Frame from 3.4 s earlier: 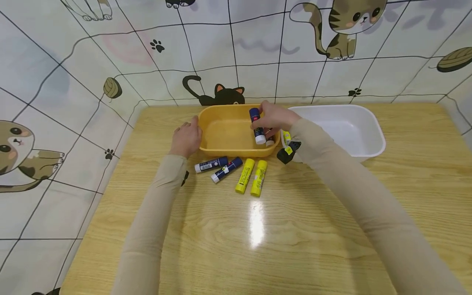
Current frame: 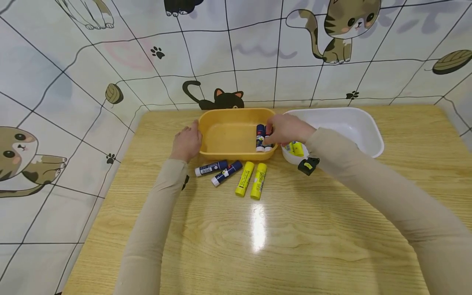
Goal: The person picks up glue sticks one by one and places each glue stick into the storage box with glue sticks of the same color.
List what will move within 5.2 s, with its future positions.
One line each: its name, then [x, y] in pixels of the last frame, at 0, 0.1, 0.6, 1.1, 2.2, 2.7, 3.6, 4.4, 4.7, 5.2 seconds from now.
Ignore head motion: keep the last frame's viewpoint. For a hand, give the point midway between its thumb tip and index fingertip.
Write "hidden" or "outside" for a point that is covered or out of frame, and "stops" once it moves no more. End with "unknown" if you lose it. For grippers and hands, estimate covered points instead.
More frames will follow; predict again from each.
yellow glue stick: [259, 181] [259, 181] [259, 181] [259, 181] [262, 179] [266, 179] [270, 180] [281, 183] [290, 182] [302, 175]
right hand: [270, 141] [269, 143] [267, 159] [267, 176] [261, 173] [262, 171] [265, 174] [273, 178] [284, 179] [294, 172]

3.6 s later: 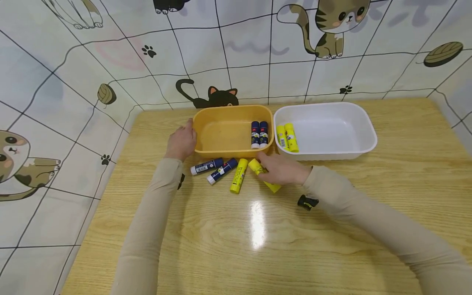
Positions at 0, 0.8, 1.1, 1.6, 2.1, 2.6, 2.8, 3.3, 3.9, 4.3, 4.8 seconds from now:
yellow glue stick: [265, 176] [276, 179] [285, 179] [296, 171] [303, 160] [302, 149] [301, 143] [305, 134] [302, 133] [299, 136] [299, 135]
right hand: [260, 171] [268, 175] [279, 175] [289, 168] [295, 157] [298, 144] [299, 137] [302, 129] [304, 129] [303, 136] [307, 124]

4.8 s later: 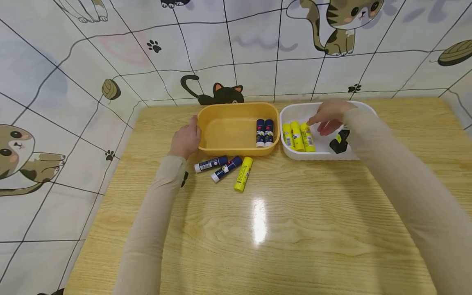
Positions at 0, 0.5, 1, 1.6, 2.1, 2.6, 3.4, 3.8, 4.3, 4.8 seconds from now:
yellow glue stick: [243, 174] [243, 174] [243, 174] [243, 174] [243, 174] [243, 174] [247, 175] [249, 177] [252, 177] [258, 182]
right hand: [314, 123] [312, 120] [303, 122] [281, 152] [270, 171] [255, 176] [252, 178] [253, 180] [255, 179] [261, 182]

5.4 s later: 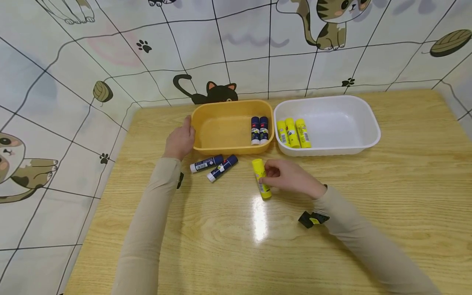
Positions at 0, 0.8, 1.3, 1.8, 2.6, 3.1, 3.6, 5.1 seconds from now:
yellow glue stick: [262, 179] [281, 171] [290, 159] [306, 143] [314, 125] [315, 128] [314, 133] [318, 141]
right hand: [266, 179] [284, 171] [295, 160] [309, 144] [316, 124] [319, 125] [317, 136] [308, 138]

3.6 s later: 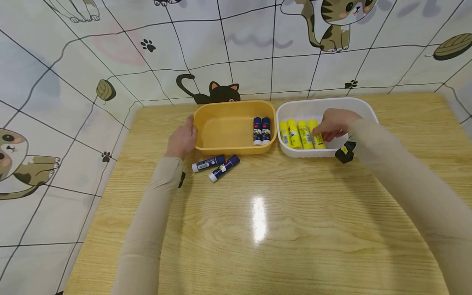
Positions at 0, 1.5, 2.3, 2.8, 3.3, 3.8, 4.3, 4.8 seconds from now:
yellow glue stick: [316, 134] [321, 143] [318, 138] stops
right hand: [320, 137] [311, 139] [294, 150] [273, 177] [253, 180] [242, 175] [231, 169] [222, 168]

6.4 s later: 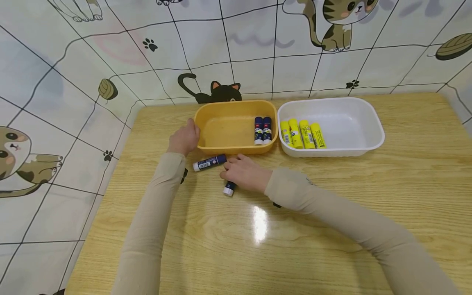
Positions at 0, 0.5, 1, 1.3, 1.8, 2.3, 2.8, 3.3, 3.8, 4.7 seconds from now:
dark blue glue stick: [230, 187] [235, 189] [238, 187] [241, 183] [242, 181] [245, 169] [248, 158] [252, 145] [251, 136] [247, 142]
right hand: [231, 178] [235, 180] [240, 179] [242, 175] [245, 172] [250, 161] [253, 150] [258, 139] [256, 129] [246, 136]

